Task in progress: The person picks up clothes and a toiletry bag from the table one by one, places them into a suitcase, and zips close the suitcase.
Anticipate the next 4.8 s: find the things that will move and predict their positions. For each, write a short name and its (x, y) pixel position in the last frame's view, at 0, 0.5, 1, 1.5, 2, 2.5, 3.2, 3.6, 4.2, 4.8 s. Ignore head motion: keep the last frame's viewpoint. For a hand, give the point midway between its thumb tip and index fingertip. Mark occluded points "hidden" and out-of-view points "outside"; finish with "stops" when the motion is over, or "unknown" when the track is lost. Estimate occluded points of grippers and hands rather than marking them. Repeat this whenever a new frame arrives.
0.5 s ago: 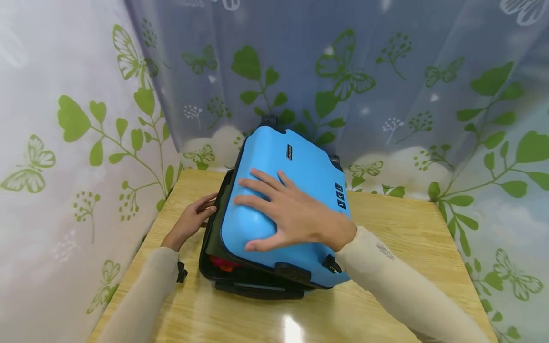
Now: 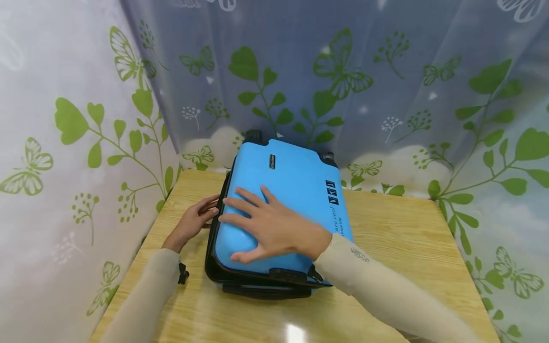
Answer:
left hand: (223, 200) (223, 200) (223, 200) (223, 200) (224, 200) (225, 199) (226, 196) (227, 193) (228, 192) (236, 191)
right hand: (228, 234) (220, 238) (217, 242) (219, 244) (247, 234) (288, 218) (321, 199) (333, 195) (335, 197) (342, 207)

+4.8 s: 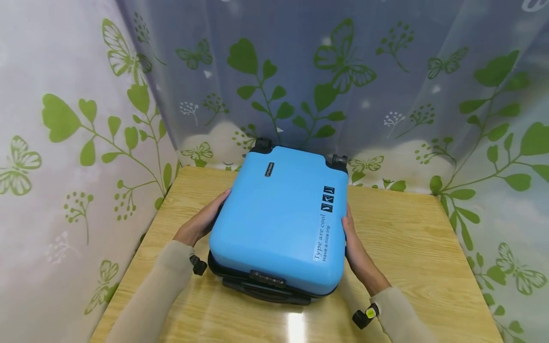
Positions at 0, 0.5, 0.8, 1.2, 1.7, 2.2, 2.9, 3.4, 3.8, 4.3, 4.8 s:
left hand: (236, 188) (235, 187) (231, 188) (230, 188) (229, 192) (222, 210) (219, 227) (218, 231) (217, 223) (214, 217) (211, 221)
right hand: (343, 204) (343, 203) (341, 201) (340, 200) (345, 192) (336, 175) (334, 174) (335, 174) (341, 179) (345, 190) (354, 185)

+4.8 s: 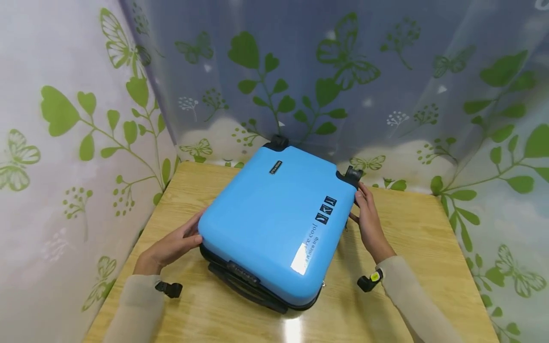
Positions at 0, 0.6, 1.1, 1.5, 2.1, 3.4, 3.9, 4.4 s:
blue hard-shell suitcase: (279, 221) (278, 222) (279, 223) (282, 225) (289, 227) (295, 219) stops
left hand: (211, 218) (211, 222) (211, 222) (210, 214) (215, 199) (226, 183) (226, 200) (226, 201)
right hand: (355, 185) (350, 185) (351, 186) (358, 199) (366, 220) (393, 230) (384, 213) (377, 214)

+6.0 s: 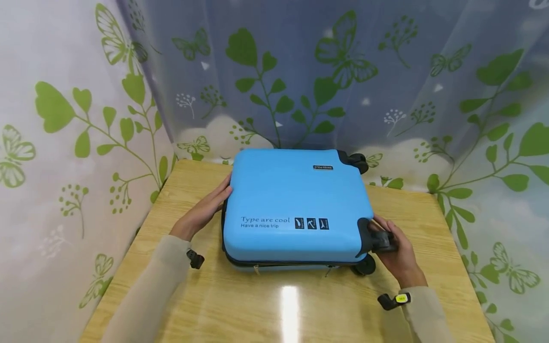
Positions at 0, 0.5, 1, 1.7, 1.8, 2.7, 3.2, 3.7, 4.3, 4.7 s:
blue hard-shell suitcase: (296, 208) (295, 208) (294, 207) (298, 202) (299, 200) stops
right hand: (376, 216) (372, 210) (370, 214) (371, 217) (371, 215) (367, 200) (358, 195) (338, 202) (329, 214) (330, 217)

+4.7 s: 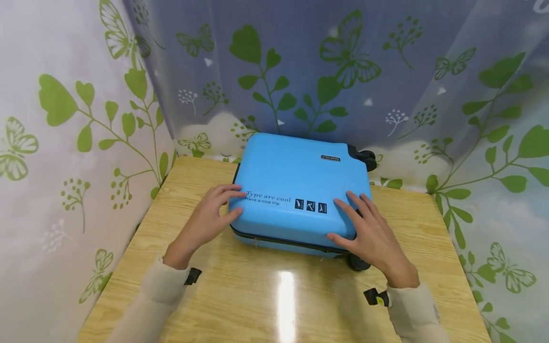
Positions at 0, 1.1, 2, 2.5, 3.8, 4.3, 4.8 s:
left hand: (247, 202) (253, 242) (251, 242) (238, 238) (226, 203) (228, 195) (232, 187)

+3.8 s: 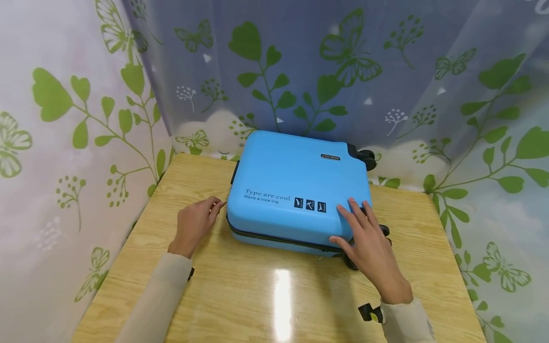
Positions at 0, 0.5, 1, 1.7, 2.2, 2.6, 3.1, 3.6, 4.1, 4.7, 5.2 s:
blue hard-shell suitcase: (298, 192) (299, 193) (299, 193) (299, 193) (299, 193) (299, 193) (303, 195) (308, 201) (314, 207) (310, 212) (308, 213)
left hand: (224, 202) (227, 193) (231, 185) (233, 181) (239, 169) (240, 162) (240, 169) (242, 180) (245, 182) (244, 151) (251, 153)

